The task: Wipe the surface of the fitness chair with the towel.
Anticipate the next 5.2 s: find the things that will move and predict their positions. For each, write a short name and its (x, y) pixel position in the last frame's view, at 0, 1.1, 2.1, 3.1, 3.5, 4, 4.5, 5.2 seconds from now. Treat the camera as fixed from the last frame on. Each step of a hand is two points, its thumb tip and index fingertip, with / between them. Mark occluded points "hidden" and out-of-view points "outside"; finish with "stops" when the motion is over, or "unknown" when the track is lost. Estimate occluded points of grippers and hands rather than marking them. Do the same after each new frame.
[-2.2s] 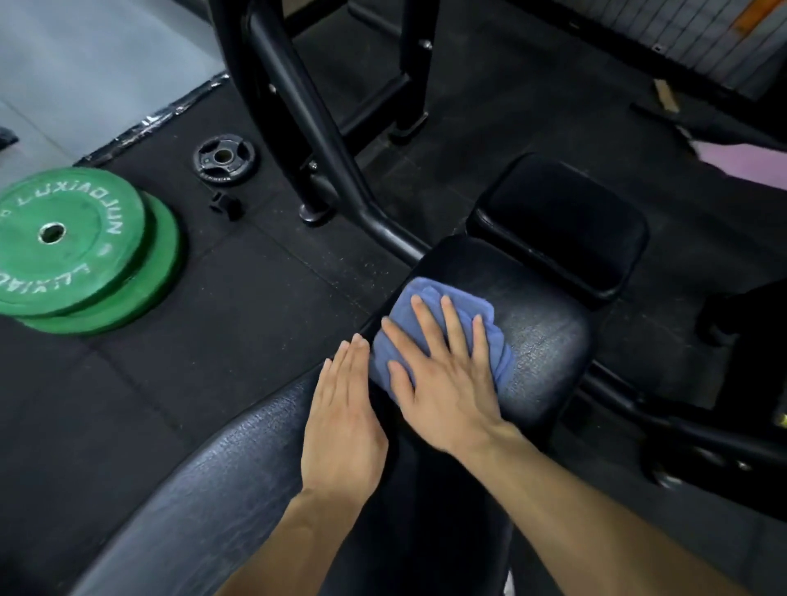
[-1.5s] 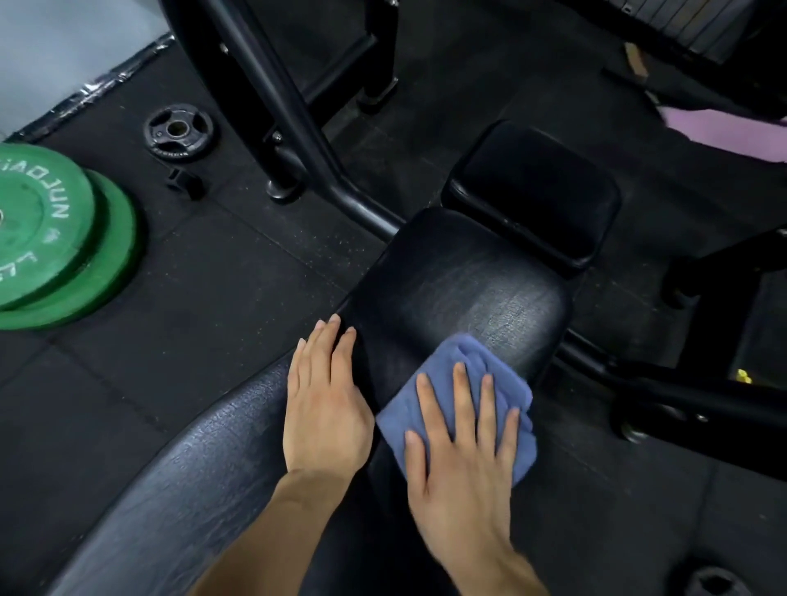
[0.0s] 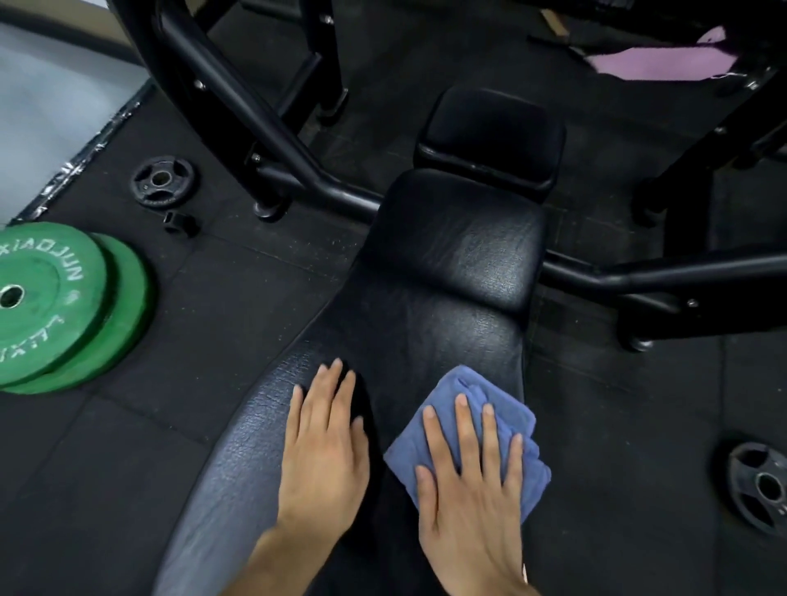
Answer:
blue towel: (469, 445) (399, 367) (336, 338) (293, 417) (247, 508) (236, 567) outside outside
left hand: (352, 417)/(345, 377) (339, 437)/(337, 400) (292, 519)/(285, 462) (219, 575)/(198, 523) (136, 590)/(136, 544) outside/(191, 561) outside outside
right hand: (432, 464)/(442, 408) (365, 389)/(366, 340) (298, 357)/(304, 313) (253, 430)/(252, 380) (207, 548)/(204, 479) outside/(244, 538) outside outside

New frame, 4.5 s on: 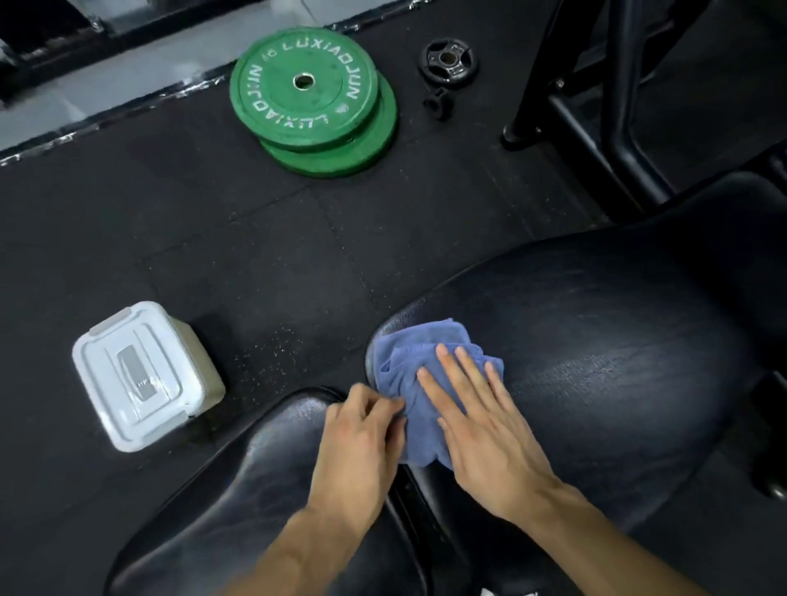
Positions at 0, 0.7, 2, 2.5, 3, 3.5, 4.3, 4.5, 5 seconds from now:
blue towel: (433, 383) (493, 464) (652, 463) (636, 449) (756, 205) (733, 187) (729, 194) (709, 203) (643, 234)
left hand: (399, 426)/(405, 406) (431, 489)/(433, 480) (623, 486)/(626, 454) (631, 471)/(638, 450) (757, 212)/(745, 204) (733, 156)/(706, 175) (718, 163)/(693, 180) (693, 177)/(672, 192) (630, 216)/(605, 228)
right hand: (452, 424)/(431, 367) (464, 509)/(452, 446) (645, 493)/(673, 437) (668, 463)/(667, 429) outside/(776, 181) (731, 167)/(714, 151) (718, 167)/(708, 185) (704, 175)/(695, 195) (639, 214)/(620, 230)

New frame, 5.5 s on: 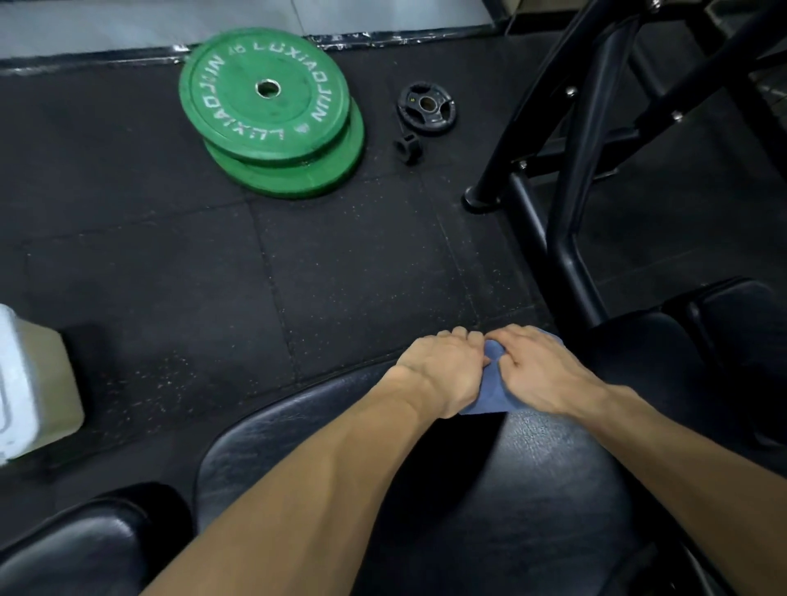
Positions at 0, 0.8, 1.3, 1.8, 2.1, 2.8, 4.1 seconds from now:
blue towel: (494, 375) (351, 395) (266, 432) (226, 483) outside outside outside
left hand: (479, 356)/(469, 347) (322, 375)/(306, 387) (214, 427)/(209, 441) (160, 531)/(188, 481) outside outside outside
right hand: (506, 355)/(488, 353) (348, 368)/(351, 373) (250, 417)/(261, 416) (194, 555)/(191, 534) outside/(224, 586) outside outside

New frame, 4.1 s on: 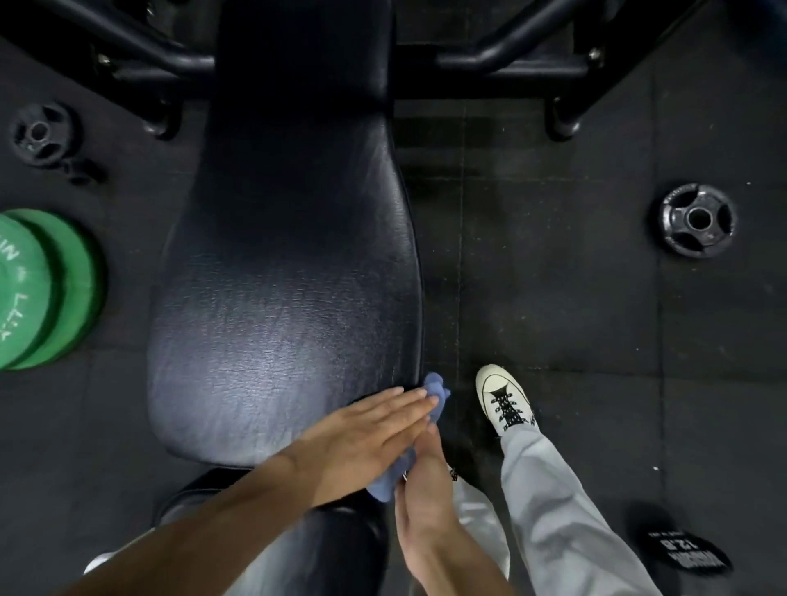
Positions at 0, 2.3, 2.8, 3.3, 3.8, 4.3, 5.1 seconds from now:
blue towel: (408, 439) (397, 131) (391, 19) outside (311, 177) (293, 248) (207, 539)
left hand: (384, 443)/(422, 405) (369, 148)/(396, 112) (383, 28)/outside (362, 9)/(373, 1) (295, 248)/(299, 212) (265, 387)/(260, 361) outside/(185, 593)

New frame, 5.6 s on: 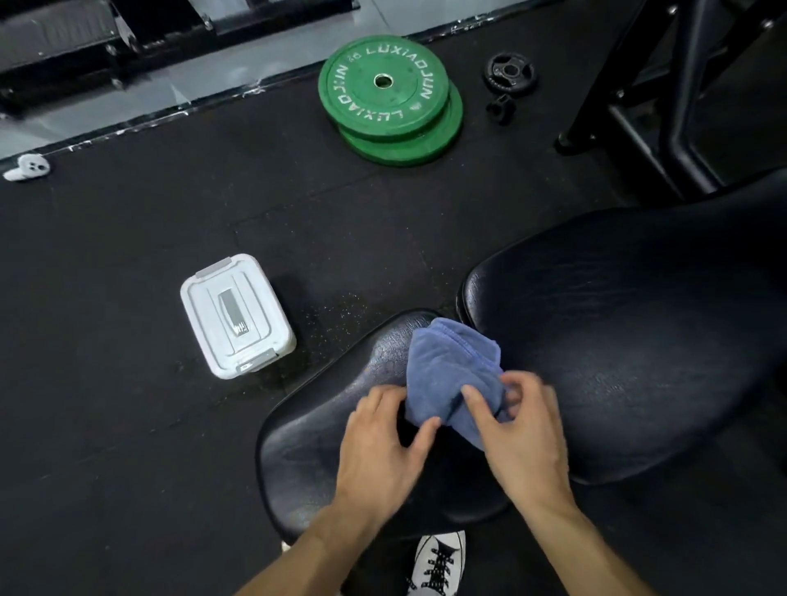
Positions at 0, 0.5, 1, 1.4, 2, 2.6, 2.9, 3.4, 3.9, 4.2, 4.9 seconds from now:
blue towel: (454, 379) (422, 404) (418, 363) (414, 351) (474, 467) (418, 339) (423, 372) (471, 481) (430, 478) (343, 496) (396, 356)
left hand: (433, 417)/(418, 406) (377, 421)/(378, 400) (347, 416)/(349, 377) (344, 415)/(349, 377) (345, 414)/(346, 376) (344, 414)/(347, 375) (345, 414)/(347, 375) (347, 414)/(351, 374) (336, 412)/(348, 378) (310, 393)/(330, 369) (293, 376)/(318, 367)
right hand: (463, 394)/(491, 381) (434, 429)/(451, 409) (384, 382)/(390, 337) (383, 345)/(391, 313) (460, 479)/(475, 436) (387, 328)/(390, 304) (390, 387)/(399, 346) (439, 480)/(469, 442) (402, 467)/(443, 449) (302, 482)/(349, 463) (355, 344)/(371, 329)

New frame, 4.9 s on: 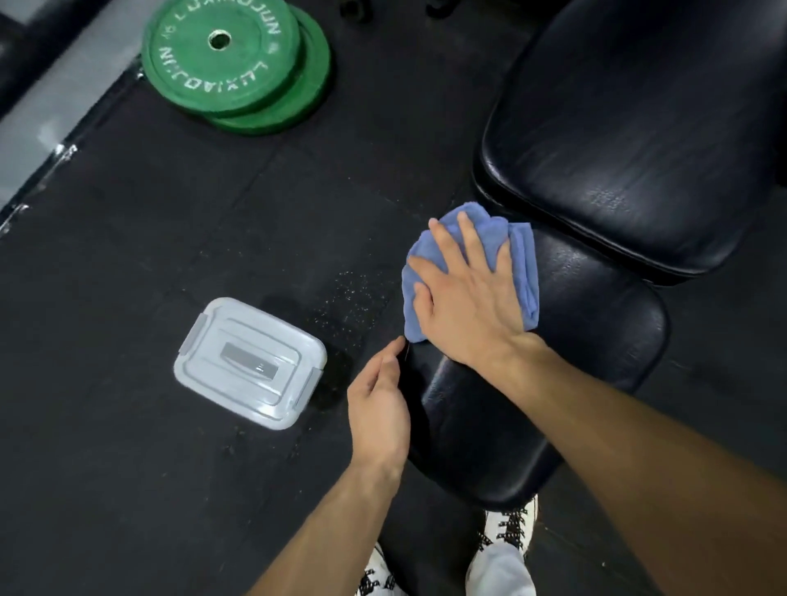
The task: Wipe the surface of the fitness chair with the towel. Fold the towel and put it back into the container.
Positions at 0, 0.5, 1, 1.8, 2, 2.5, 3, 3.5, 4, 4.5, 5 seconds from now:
blue towel: (471, 273) (444, 409) (443, 334) (451, 235) (435, 251) (412, 340) (414, 410) (429, 425) (434, 437) (434, 443) (491, 482)
left hand: (388, 360)/(406, 335) (373, 400)/(384, 388) (390, 344)/(397, 324) (426, 222)/(445, 223) (411, 242)/(416, 277) (377, 362)/(391, 384) (397, 478)/(408, 480) (379, 394)/(394, 422) (402, 371)/(424, 416) (396, 411)/(415, 420) (450, 487)/(468, 464)
right hand: (424, 289)/(422, 267) (393, 453)/(381, 404) (423, 347)/(411, 304) (449, 204)/(448, 210) (420, 231)/(424, 243) (392, 355)/(398, 359) (423, 491)/(400, 464) (394, 479)/(383, 450) (474, 470)/(427, 443) (478, 506)/(449, 462) (586, 488)/(542, 475)

